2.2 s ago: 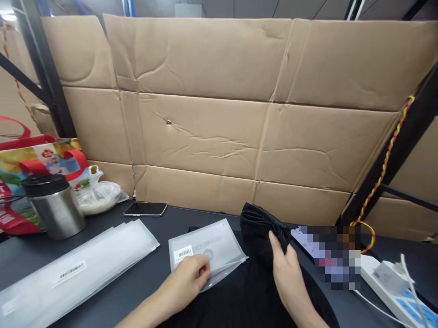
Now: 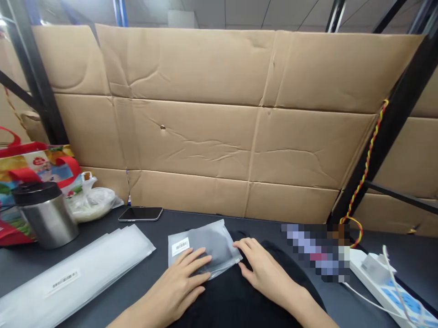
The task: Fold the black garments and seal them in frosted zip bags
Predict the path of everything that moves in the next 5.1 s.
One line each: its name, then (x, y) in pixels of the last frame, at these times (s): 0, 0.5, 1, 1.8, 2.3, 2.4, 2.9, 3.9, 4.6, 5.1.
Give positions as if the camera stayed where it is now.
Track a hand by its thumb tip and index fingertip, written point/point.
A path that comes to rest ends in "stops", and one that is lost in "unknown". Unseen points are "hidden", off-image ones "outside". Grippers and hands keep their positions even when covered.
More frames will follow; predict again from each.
frosted zip bag with barcode label: (204, 250) (200, 250) (203, 249) (206, 252) (206, 251) (206, 252) (194, 213) (188, 223) stops
black garment: (209, 249) (207, 249) (206, 248) (210, 250) (210, 249) (210, 251) (198, 213) (192, 223) stops
black garment: (226, 301) (226, 301) (226, 301) (226, 301) (226, 301) (226, 301) (226, 301) (223, 287) (233, 298) (233, 300)
left hand: (200, 287)/(215, 280) (234, 266)/(234, 263) (182, 280)/(187, 289) (219, 257)/(217, 234) (215, 261)/(210, 230) (215, 276)/(217, 238) (181, 228)/(201, 215) (180, 240)/(176, 244) (161, 292)/(183, 275) unknown
right hand: (244, 265)/(230, 254) (244, 257)/(239, 263) (242, 257)/(243, 270) (243, 259)/(244, 271) (243, 259)/(243, 270) (243, 258)/(243, 268) (240, 267)/(233, 252) (245, 235)/(243, 237) (263, 271)/(250, 267) outside

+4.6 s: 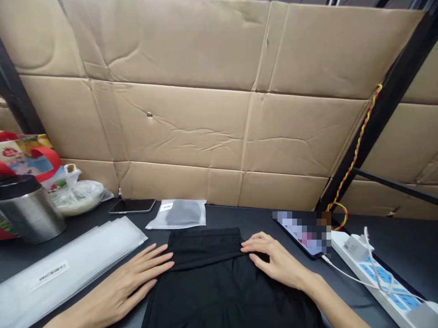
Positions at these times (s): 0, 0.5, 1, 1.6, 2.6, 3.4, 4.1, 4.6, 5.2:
black garment: (216, 282) (221, 284) (226, 259) (238, 259) (222, 260) (209, 262) (219, 255) (197, 266) (199, 269)
right hand: (252, 255)/(240, 252) (295, 327)/outside (261, 228)/(264, 237) (297, 277)/(275, 253) (232, 277)/(222, 249) (241, 248)/(253, 261) (260, 238)/(261, 231) (201, 284)/(196, 246) (198, 307)/(202, 249)

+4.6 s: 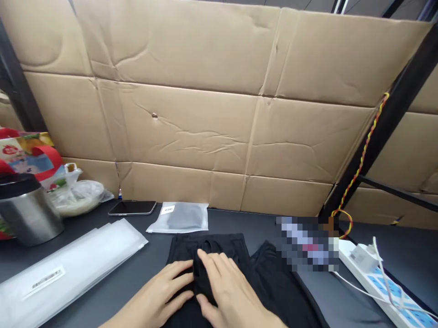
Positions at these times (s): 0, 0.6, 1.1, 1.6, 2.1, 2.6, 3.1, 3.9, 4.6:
frosted zip bag with barcode label: hidden hidden (83, 257) (131, 240) (193, 255) (203, 243) (210, 241) (209, 243) (208, 247)
black garment: (205, 276) (206, 278) (207, 275) (213, 254) (229, 244) (218, 274) (216, 267) (215, 248) (213, 247)
right hand: (205, 293)/(199, 252) (202, 318)/(206, 254) (197, 303)/(204, 251) (219, 261)/(214, 240) (247, 264)/(234, 232) (233, 307)/(202, 285) (224, 286)/(213, 257) (194, 306)/(200, 266) (251, 264)/(241, 255)

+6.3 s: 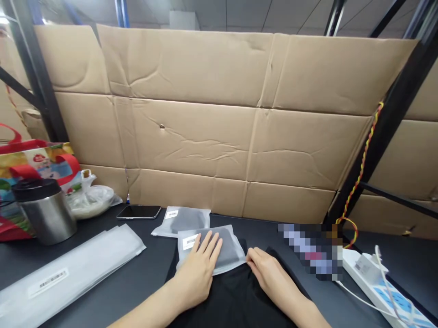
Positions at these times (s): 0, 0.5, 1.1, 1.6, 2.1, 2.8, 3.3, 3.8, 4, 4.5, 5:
frosted zip bag with barcode label: (211, 251) (212, 248) (187, 217) stops
black garment: (215, 249) (216, 247) (192, 216) stops
black garment: (226, 301) (226, 301) (226, 301) (214, 279) (214, 280) (220, 291) (231, 298) (237, 291) (231, 275) (240, 271) (240, 275)
left hand: (201, 276)/(222, 245) (200, 260)/(224, 240) (190, 217)/(197, 210) (183, 219)/(187, 213) (179, 241)/(179, 243) (157, 296)/(179, 274) unknown
right hand: (253, 260)/(252, 271) (251, 261)/(248, 257) (250, 259)/(245, 260) (249, 255)/(244, 253) (244, 241)/(242, 242) (266, 282)/(264, 283) outside (295, 268)/(296, 283) (274, 245)/(279, 258) (289, 266)/(293, 268) (305, 285)/(289, 276)

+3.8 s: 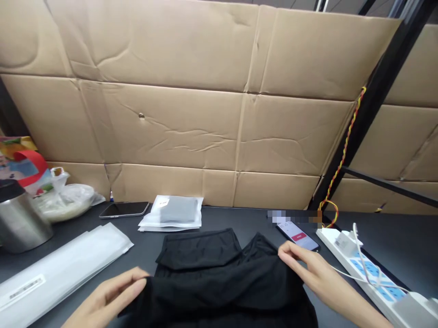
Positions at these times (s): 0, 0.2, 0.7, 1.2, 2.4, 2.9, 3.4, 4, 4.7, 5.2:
black garment: (219, 284) (214, 267) (223, 263) (226, 265) (199, 266) (216, 259) (197, 265) (189, 274) (195, 272) (243, 232)
left hand: (147, 275)/(151, 294) (164, 242)/(162, 253) (173, 241)/(179, 228) (239, 276)/(250, 254) (139, 289)/(165, 269) (178, 273)/(192, 266) (180, 274)/(195, 268) (181, 272)/(192, 262) unknown
right hand: (281, 251)/(283, 264) (263, 231)/(268, 242) (276, 250)/(280, 250) (291, 264)/(277, 258) (244, 245)/(256, 262) (258, 242)/(264, 242) (214, 257)/(208, 237) (187, 300)/(190, 254) (189, 293)/(188, 251) (255, 219)/(246, 215)

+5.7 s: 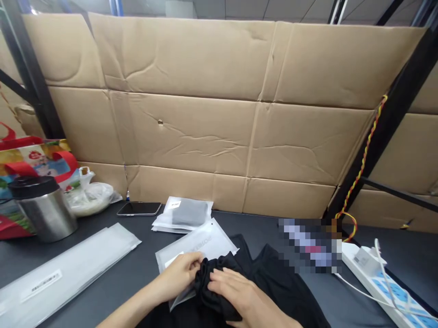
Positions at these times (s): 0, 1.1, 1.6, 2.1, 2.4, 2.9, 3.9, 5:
frosted zip bag with barcode label: (196, 252) (195, 245) (199, 242) (219, 248) (218, 252) stops
black garment: (219, 278) (211, 276) (209, 266) (223, 252) (222, 253) (220, 250) stops
left hand: (204, 266)/(203, 275) (210, 250)/(216, 257) (217, 253)/(223, 260) (236, 261)/(245, 266) (228, 256)/(236, 262) (223, 254)/(232, 240) (229, 275)/(230, 269) (196, 288)/(204, 296)
right hand: (225, 322)/(204, 289) (211, 315)/(206, 267) (218, 279)/(204, 265) (215, 266)/(202, 254) (216, 302)/(210, 273) (242, 266)/(227, 255) (254, 249)/(247, 245) (256, 263)/(258, 266)

